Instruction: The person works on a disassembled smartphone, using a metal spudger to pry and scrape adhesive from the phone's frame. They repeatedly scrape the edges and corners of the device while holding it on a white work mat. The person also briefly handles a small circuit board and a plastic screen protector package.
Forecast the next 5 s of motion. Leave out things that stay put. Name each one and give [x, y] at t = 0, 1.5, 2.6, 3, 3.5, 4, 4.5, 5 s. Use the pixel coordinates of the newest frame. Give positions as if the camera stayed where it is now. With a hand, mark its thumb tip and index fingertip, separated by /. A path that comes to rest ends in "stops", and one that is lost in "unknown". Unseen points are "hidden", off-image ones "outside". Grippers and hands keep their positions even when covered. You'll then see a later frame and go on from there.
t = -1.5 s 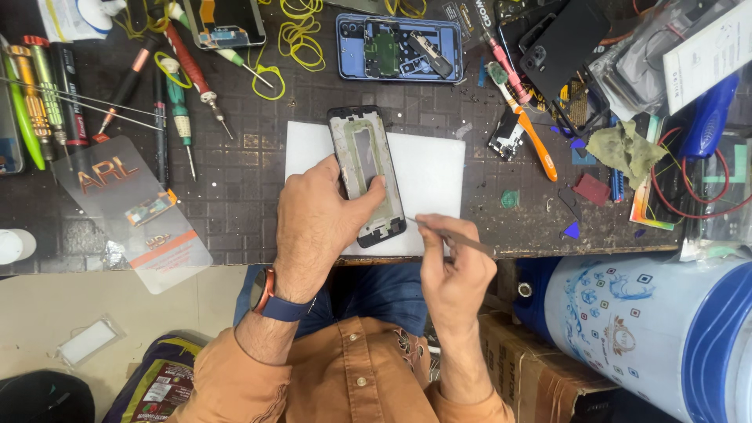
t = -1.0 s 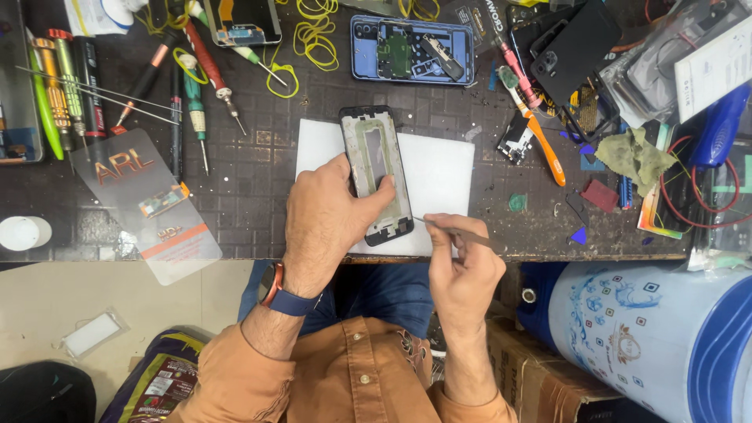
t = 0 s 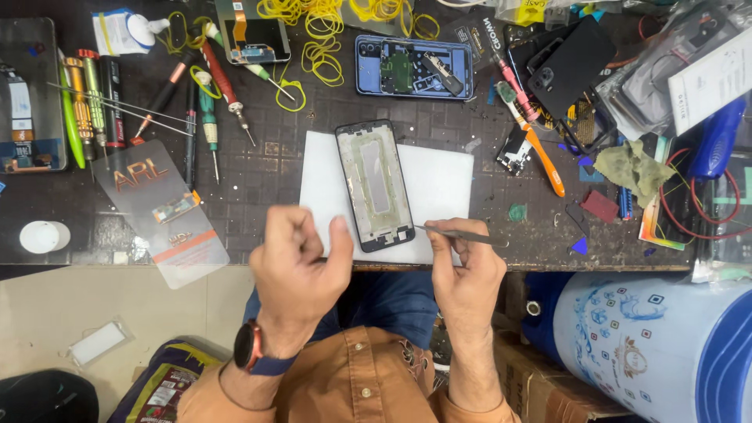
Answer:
black and silver phone frame: [375, 186] [376, 183] [371, 203] stops
metal spudger: [459, 235] [455, 227] [447, 207] [455, 254] [456, 260] [443, 222] [445, 214] [447, 208]
left hand: [350, 224]/[310, 222] [391, 210]/[346, 165] [387, 231]/[346, 173] [386, 230]/[349, 170] stops
right hand: [433, 229]/[443, 224] [429, 217]/[436, 210] [423, 204]/[435, 198] [427, 246]/[438, 238] [426, 250]/[435, 241] [418, 212]/[424, 206] [418, 207]/[425, 201] [422, 202]/[428, 197]

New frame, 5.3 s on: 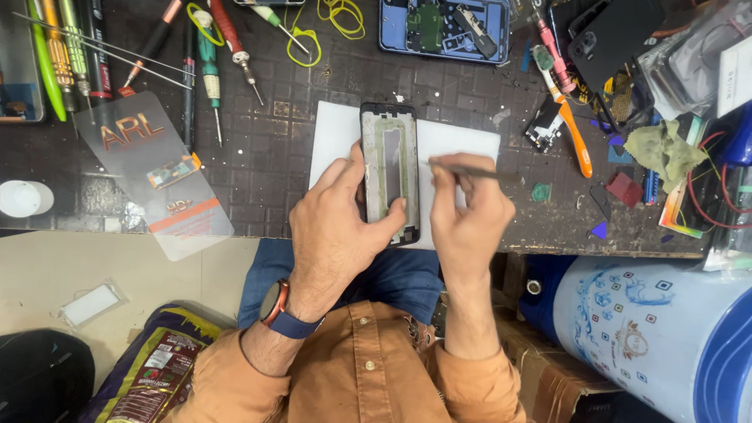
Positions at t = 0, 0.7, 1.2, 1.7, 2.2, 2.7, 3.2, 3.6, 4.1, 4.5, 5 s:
black and silver phone frame: [390, 174] [390, 174] [391, 173] [390, 173] [389, 171] [388, 171] [388, 171] [388, 170] [384, 175] [352, 149] [356, 152]
metal spudger: [472, 172] [473, 170] [466, 118] [458, 122] [462, 159] [467, 222] [472, 230] [472, 225] [472, 223] [482, 203] [476, 202]
white foam work mat: [402, 179] [402, 179] [402, 179] [402, 179] [402, 179] [402, 179] [402, 179] [402, 179] [402, 179] [421, 149] [419, 151]
left hand: [403, 204]/[369, 135] [404, 203]/[369, 135] [402, 203]/[368, 134] [401, 204]/[369, 135] [400, 201]/[366, 137] [399, 200]/[363, 138] [398, 201]/[361, 139] [396, 202]/[360, 140] [375, 188]/[356, 155] [362, 177]/[334, 151] [365, 185]/[335, 151]
right hand: [441, 167]/[448, 161] [440, 166]/[447, 161] [436, 111]/[443, 107] [435, 118]/[433, 114] [436, 170]/[436, 164] [433, 229]/[438, 225] [430, 233]/[437, 229] [430, 233]/[439, 226] [431, 231]/[441, 223] [443, 208]/[452, 200] [447, 217]/[449, 207]

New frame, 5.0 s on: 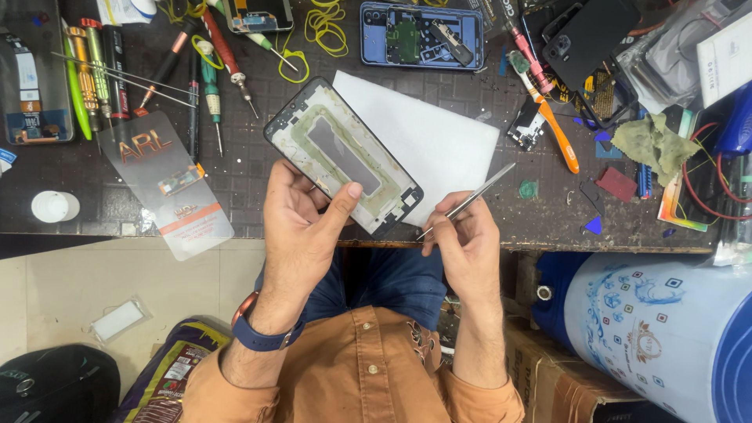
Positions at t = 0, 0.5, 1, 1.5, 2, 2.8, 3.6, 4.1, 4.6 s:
black and silver phone frame: [343, 156] [341, 164] [337, 186] [340, 187] [347, 186] [340, 191] stops
metal spudger: [465, 202] [452, 177] [480, 190] [480, 203] [496, 205] [426, 250] [418, 244] stops
white foam work mat: [402, 153] [365, 197] [378, 190] [387, 174] stops
left hand: [352, 186]/[325, 156] [368, 189]/[349, 163] [360, 198]/[328, 149] [362, 193]/[329, 150] [379, 199]/[340, 140] [372, 202]/[334, 149] stops
right hand: [439, 217]/[440, 208] [454, 219]/[434, 209] [460, 202]/[446, 187] [459, 206]/[455, 188] [486, 207]/[464, 197] [411, 229]/[420, 237] [408, 222]/[416, 235] [407, 217]/[415, 227] [408, 220]/[415, 233]

